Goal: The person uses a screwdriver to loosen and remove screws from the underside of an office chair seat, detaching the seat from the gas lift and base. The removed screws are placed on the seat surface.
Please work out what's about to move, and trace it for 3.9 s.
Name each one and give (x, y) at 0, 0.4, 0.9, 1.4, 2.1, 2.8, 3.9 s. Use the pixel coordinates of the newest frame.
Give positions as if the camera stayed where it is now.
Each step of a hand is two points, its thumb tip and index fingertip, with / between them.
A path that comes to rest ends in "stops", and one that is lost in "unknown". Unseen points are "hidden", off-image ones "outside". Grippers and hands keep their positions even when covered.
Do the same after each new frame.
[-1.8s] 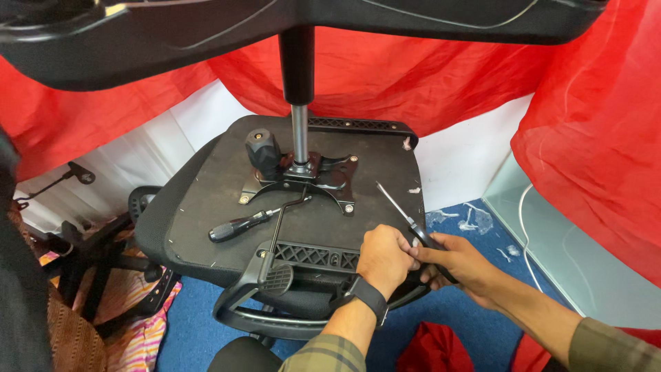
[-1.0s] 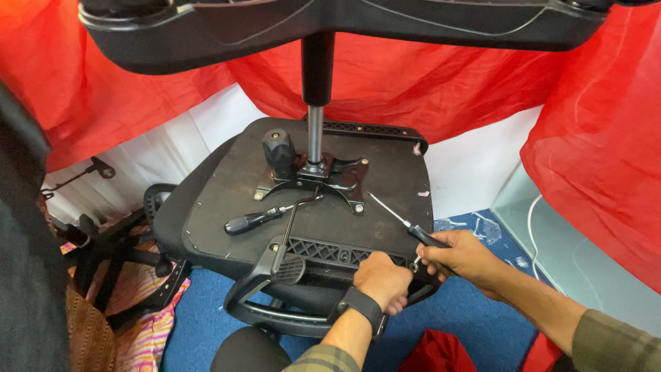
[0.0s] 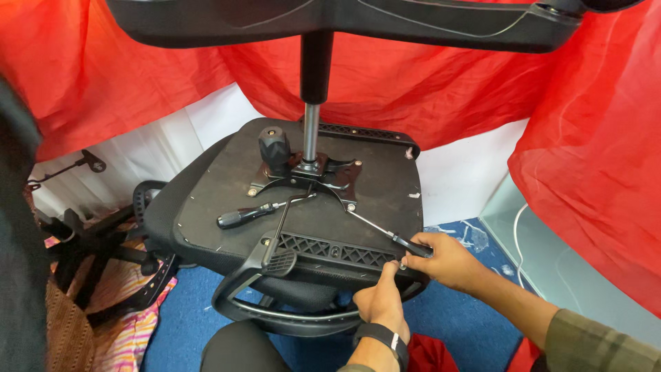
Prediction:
black-handled screwdriver: (401, 242) (405, 235) (438, 220) (443, 220) (448, 231) (444, 231) (441, 219)
left hand: (395, 263)/(393, 271) (392, 260)/(371, 289) (405, 258)/(377, 286) (402, 256)/(376, 283) (402, 258)/(376, 286) stops
right hand: (406, 262)/(411, 262) (416, 252)/(420, 252) (454, 224)/(462, 207) (462, 223)/(477, 203) (448, 221)/(467, 206) (440, 216)/(462, 205) (443, 198)/(445, 179)

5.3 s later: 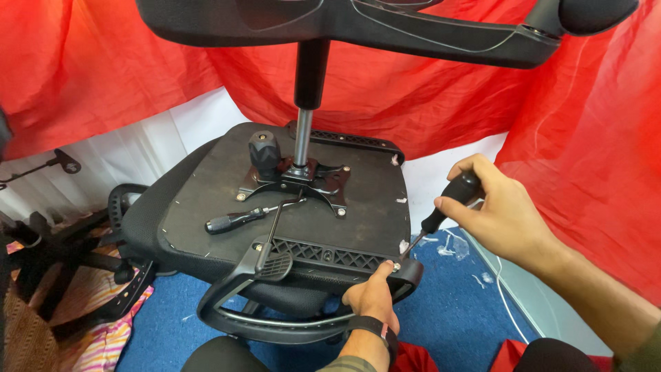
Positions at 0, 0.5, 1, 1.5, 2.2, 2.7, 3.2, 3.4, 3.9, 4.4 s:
black-handled screwdriver: (435, 218) (450, 220) (413, 259) (411, 259) (409, 254) (414, 259) (408, 260) stops
right hand: (439, 201)/(456, 183) (431, 223)/(429, 217) (402, 268)/(399, 263) (397, 269)/(397, 264) (391, 266)/(402, 263) (397, 270)/(393, 262) (390, 275)/(395, 264) (396, 272)/(396, 269) (397, 269)/(395, 264) (391, 271)/(395, 266)

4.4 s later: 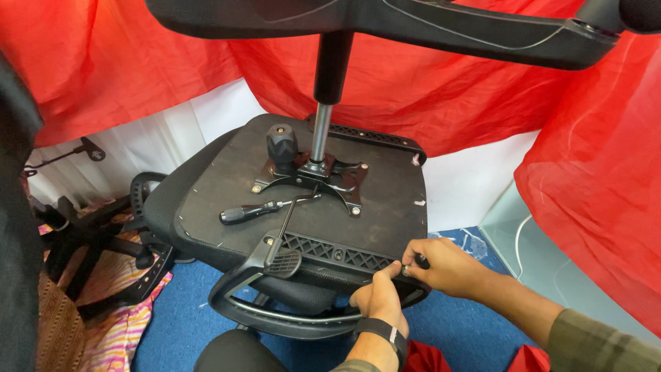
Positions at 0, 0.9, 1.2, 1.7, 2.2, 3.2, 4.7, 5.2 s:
black-handled screwdriver: (423, 261) (424, 263) (422, 262) (423, 264) (428, 269) (445, 224) (437, 231) (438, 231)
right hand: (408, 272)/(412, 267) (406, 274)/(416, 270) (404, 270)/(410, 265) (406, 278)/(421, 276) (406, 279)/(424, 277) (438, 210)/(439, 187) (445, 222)/(440, 189) (440, 210)/(448, 191)

